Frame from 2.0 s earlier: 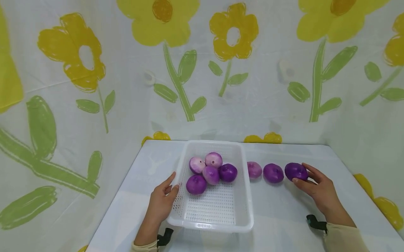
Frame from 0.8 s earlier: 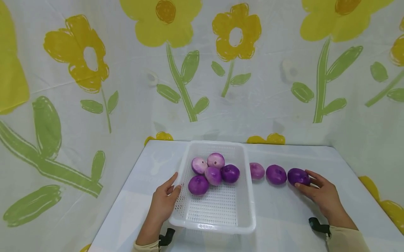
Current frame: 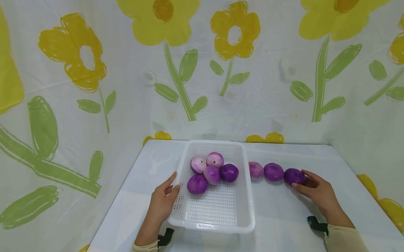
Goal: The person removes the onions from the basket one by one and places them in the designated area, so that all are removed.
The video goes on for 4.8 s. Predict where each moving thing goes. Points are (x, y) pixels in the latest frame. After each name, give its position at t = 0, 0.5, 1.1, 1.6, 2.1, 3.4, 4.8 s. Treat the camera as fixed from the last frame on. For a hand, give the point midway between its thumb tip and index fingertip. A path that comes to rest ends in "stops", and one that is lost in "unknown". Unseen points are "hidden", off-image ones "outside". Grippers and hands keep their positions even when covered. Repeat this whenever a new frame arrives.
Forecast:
right hand: (298, 178) (297, 178) (298, 177) (302, 176) (300, 173) (233, 158) (195, 187)

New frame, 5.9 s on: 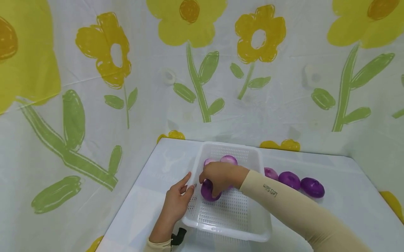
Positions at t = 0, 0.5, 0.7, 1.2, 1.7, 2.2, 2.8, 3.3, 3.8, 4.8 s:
purple onion: (211, 190) (213, 190) (215, 187) (218, 186) (237, 186) (244, 184) (261, 180) (280, 184) (277, 189) (273, 195)
right hand: (206, 192) (209, 192) (211, 189) (216, 188) (231, 186) (242, 184) (263, 179) (283, 182) (279, 189) (272, 195)

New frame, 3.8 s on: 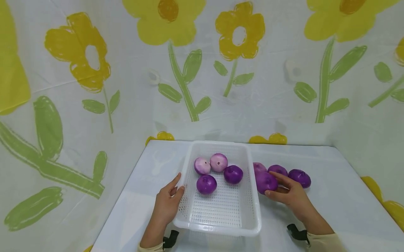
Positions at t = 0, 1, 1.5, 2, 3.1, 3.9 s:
right hand: (268, 182) (262, 189) (262, 190) (261, 190) (263, 189) (272, 190)

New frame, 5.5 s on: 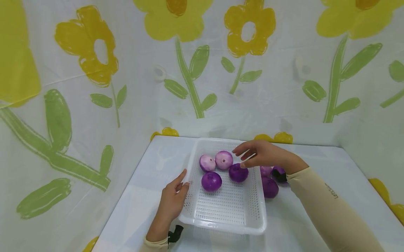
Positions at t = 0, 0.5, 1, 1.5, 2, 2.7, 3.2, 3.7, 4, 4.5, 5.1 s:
purple onion: (211, 182) (211, 182) (211, 182) (211, 182) (212, 183) (211, 184) (215, 178) (222, 170) (233, 168) (246, 174) (267, 184)
right hand: (237, 161) (216, 163) (207, 169) (206, 177) (208, 184) (208, 187) (212, 179) (221, 170) (232, 168) (247, 174) (269, 185)

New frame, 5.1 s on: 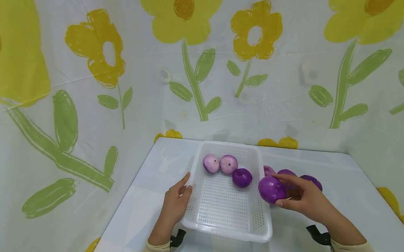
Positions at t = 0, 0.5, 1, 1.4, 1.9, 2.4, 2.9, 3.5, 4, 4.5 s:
purple onion: (272, 190) (290, 196) (295, 196) (296, 197) (295, 199) stops
right hand: (274, 190) (293, 195) (297, 196) stops

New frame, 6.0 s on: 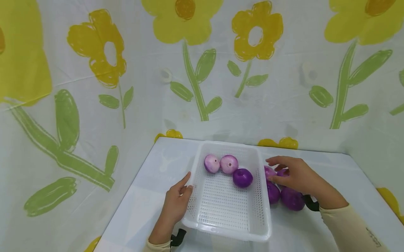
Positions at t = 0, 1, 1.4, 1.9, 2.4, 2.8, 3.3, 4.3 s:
dark purple onion: (242, 178) (242, 178) (242, 178) (243, 179) (242, 182) (239, 180) (239, 175) (254, 176)
right hand: (267, 172) (236, 175) (239, 177) (239, 177) (238, 182) (235, 182) (234, 176) (253, 176)

